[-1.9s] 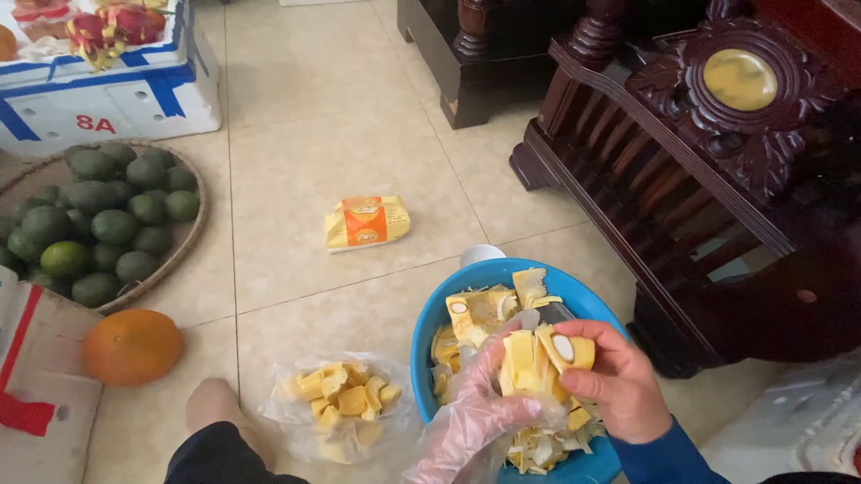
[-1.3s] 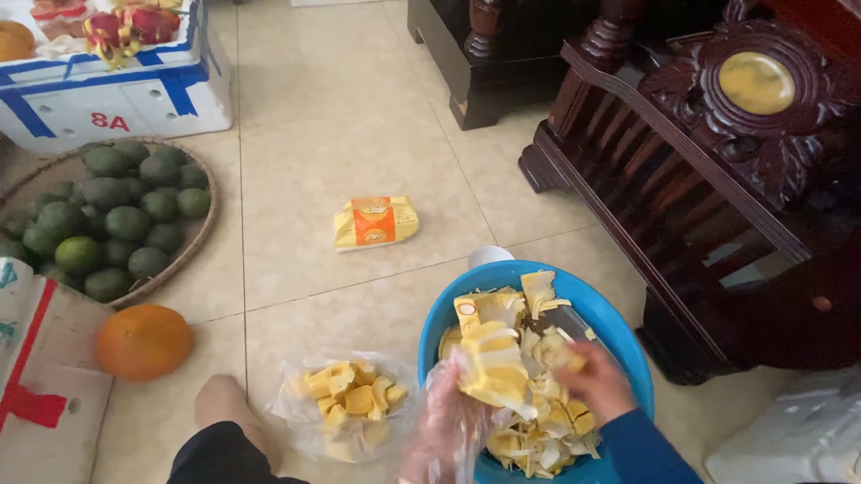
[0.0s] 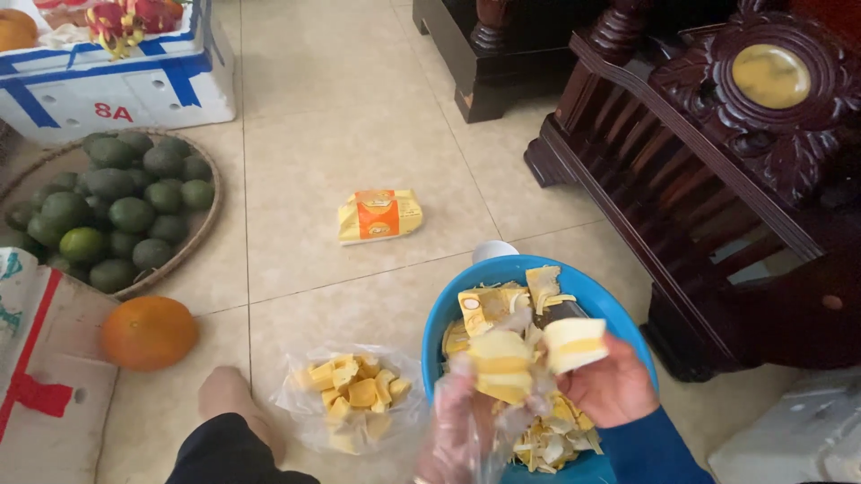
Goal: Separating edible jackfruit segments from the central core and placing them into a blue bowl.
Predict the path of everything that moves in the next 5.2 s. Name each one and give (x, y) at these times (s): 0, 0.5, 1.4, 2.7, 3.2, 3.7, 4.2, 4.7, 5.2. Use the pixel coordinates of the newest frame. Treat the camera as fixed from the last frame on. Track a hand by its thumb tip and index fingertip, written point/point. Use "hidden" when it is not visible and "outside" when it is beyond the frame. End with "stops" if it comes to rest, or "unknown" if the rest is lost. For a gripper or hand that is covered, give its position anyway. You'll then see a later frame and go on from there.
yellow jackfruit segment: (500, 366) (489, 345) (520, 362) (484, 346) (498, 349) (498, 349) (505, 363) (514, 371) (514, 370)
left hand: (468, 359)/(513, 338) (432, 334)/(491, 311) (498, 350)/(515, 341) (456, 332)/(482, 321) (463, 325)/(518, 322) (465, 318)/(534, 317) (480, 323)/(516, 316) (466, 342)/(509, 311) (473, 333)/(501, 301)
right hand: (603, 334)/(559, 318) (562, 359)/(565, 341) (517, 380)/(517, 339) (543, 374)/(552, 366) (569, 338)/(567, 332) (552, 361)/(553, 359) (642, 343)/(646, 328) (538, 390)/(540, 380) (542, 382)/(544, 386)

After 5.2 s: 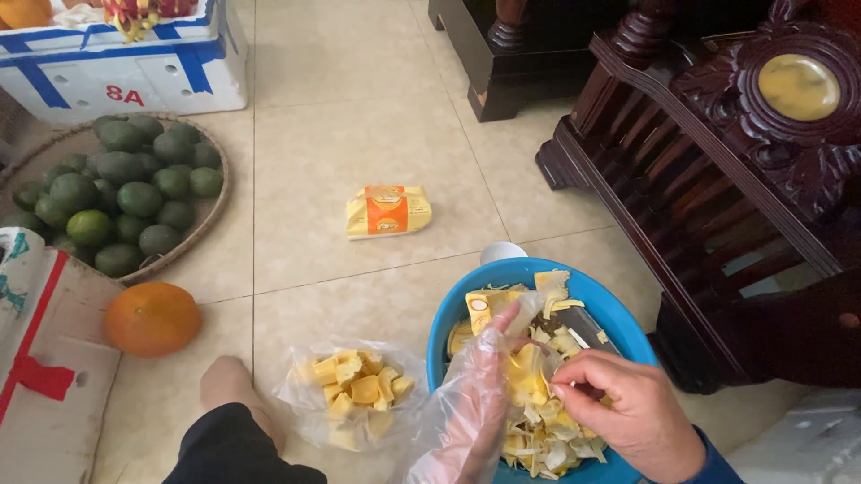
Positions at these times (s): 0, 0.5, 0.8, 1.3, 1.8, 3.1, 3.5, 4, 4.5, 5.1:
yellow jackfruit segment: (529, 375) (519, 374) (523, 377) (541, 395) (533, 397) (548, 389) (546, 390) (545, 387) (535, 394) (539, 392)
left hand: (491, 336)/(518, 305) (475, 320)/(506, 305) (476, 329)/(509, 307) (530, 358)/(527, 303) (512, 353)/(515, 308) (548, 378)/(530, 311) (549, 375)/(524, 314) (550, 376)/(521, 315) (548, 435)/(514, 304) (524, 393)/(503, 304)
right hand: (556, 388)/(558, 392) (581, 364)/(573, 364) (581, 361)/(575, 346) (562, 388)/(561, 389) (557, 402)/(543, 389) (546, 414)/(551, 411) (550, 408)/(554, 412) (541, 413)/(559, 419) (557, 405)/(563, 411) (580, 393)/(572, 379)

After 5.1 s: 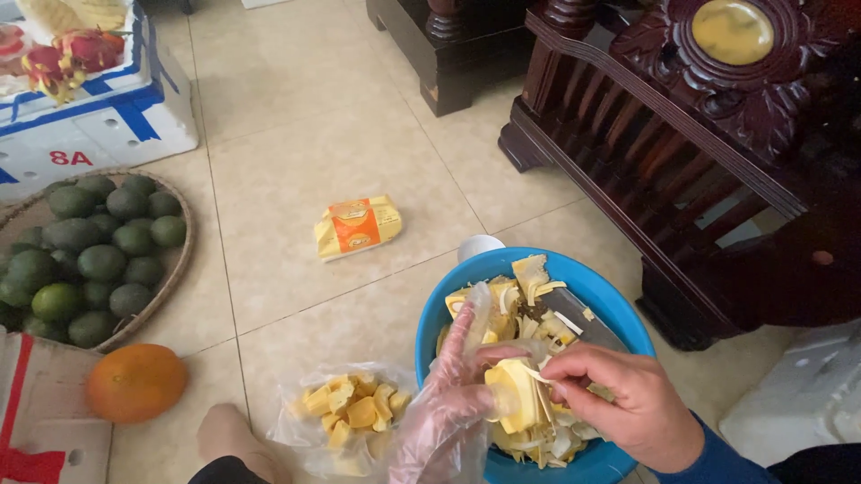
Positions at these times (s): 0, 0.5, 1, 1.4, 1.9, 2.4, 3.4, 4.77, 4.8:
yellow jackfruit segment: (517, 394) (511, 396) (514, 407) (514, 418) (513, 402) (522, 414) (494, 380) (484, 400) (484, 400)
left hand: (499, 399)/(471, 308) (498, 380)/(488, 315) (498, 396)/(499, 325) (498, 408)/(495, 322) (503, 389)/(481, 311) (504, 403)/(488, 324) (480, 360)/(459, 319) (453, 395)/(441, 323) (452, 396)/(441, 322)
right hand: (557, 388)/(546, 375) (532, 404)/(526, 384) (555, 370)/(545, 356) (562, 355)/(550, 338) (526, 401)/(517, 372) (556, 386)/(555, 384) (554, 306)/(545, 286) (502, 462)/(481, 359) (501, 457)/(480, 359)

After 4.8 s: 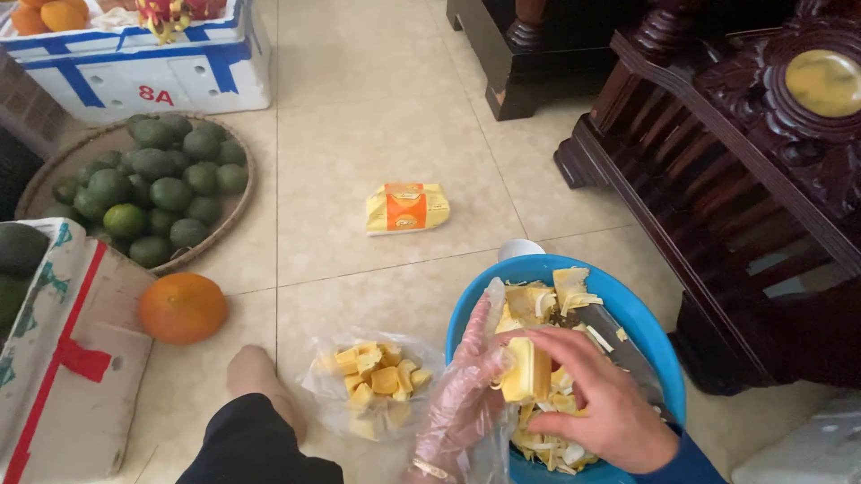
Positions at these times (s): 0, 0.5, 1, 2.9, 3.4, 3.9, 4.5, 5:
yellow jackfruit segment: (525, 370) (529, 367) (541, 357) hidden hidden hidden hidden hidden
clear plastic bag of jackfruit pieces: (369, 382) (369, 382) (369, 382) (369, 382) (385, 386) (364, 388) (360, 395) (360, 395)
left hand: (504, 354)/(493, 295) (511, 351)/(490, 300) (481, 305)/(493, 297) (469, 381)/(480, 379) (310, 349)/(288, 356) (260, 392)/(269, 390) (277, 381)/(336, 367) (360, 337)/(393, 331)
right hand: (529, 426)/(525, 334) (553, 390)/(545, 357) (545, 392)/(542, 343) (516, 355)/(512, 345) (402, 350)/(413, 343) (427, 315)/(433, 308) outside (507, 433)/(516, 416)

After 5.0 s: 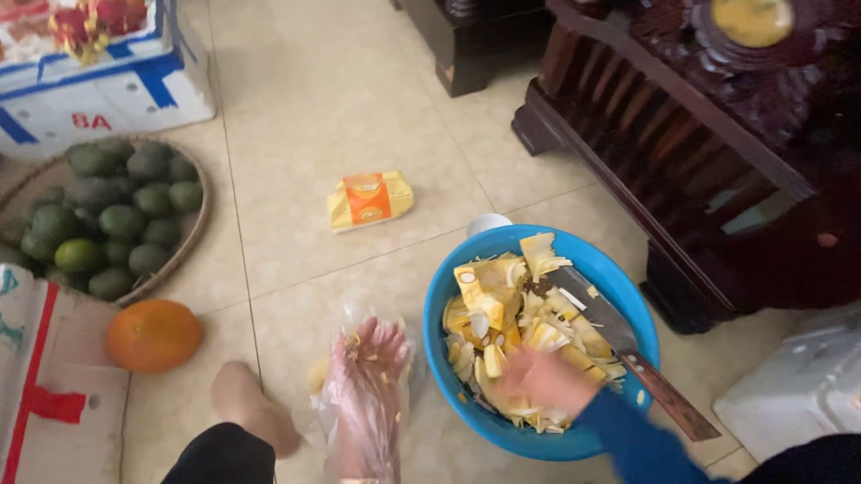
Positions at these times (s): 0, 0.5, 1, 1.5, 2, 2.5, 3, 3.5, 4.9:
small yellow jackfruit segment: (494, 360) (485, 369) (525, 320) (529, 358) (545, 403) (548, 407) (546, 395) (519, 370) (529, 379)
left hand: (340, 334)/(373, 323) (356, 324)/(365, 316) (468, 338)/(477, 330) (529, 400)/(547, 346) (560, 435)/(564, 393) (544, 442)/(557, 409) (551, 418)/(554, 394) (524, 400)/(534, 353) (544, 402)/(541, 360)
right hand: (501, 402)/(507, 384) (493, 375)/(487, 345) (541, 337)/(523, 304) (561, 387)/(547, 342) (582, 432)/(567, 405) (579, 421)/(571, 403) (577, 405)/(562, 388) (594, 393)/(578, 344) (563, 393)/(554, 379)

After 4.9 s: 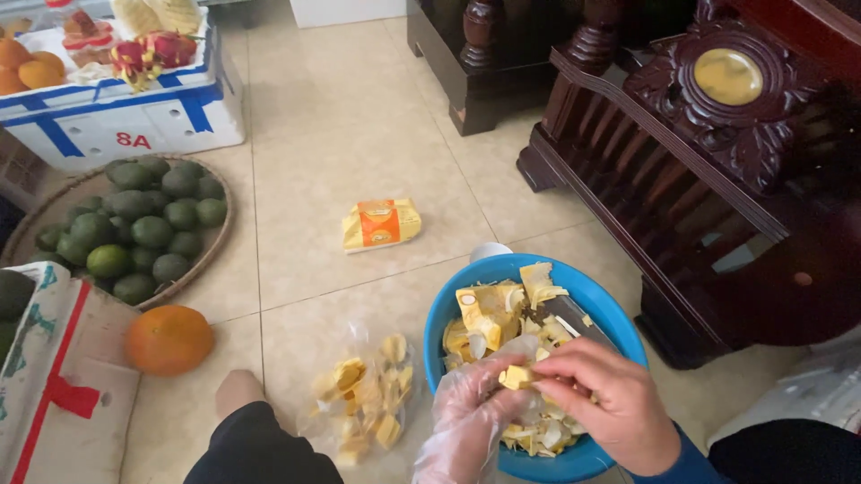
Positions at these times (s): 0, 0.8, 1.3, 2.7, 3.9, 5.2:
small yellow jackfruit segment: (515, 378) (482, 358) (488, 362) (502, 359) (468, 354) (398, 377)
left hand: (526, 395)/(526, 361) (476, 360)/(489, 342) (466, 359)/(496, 348) (496, 372)/(484, 354) (473, 361)/(458, 339) unknown
right hand: (542, 385)/(535, 372) (583, 338)/(573, 335) (522, 390)/(519, 348) (534, 364)/(527, 349) (568, 339)/(565, 337) (410, 382)/(401, 360)

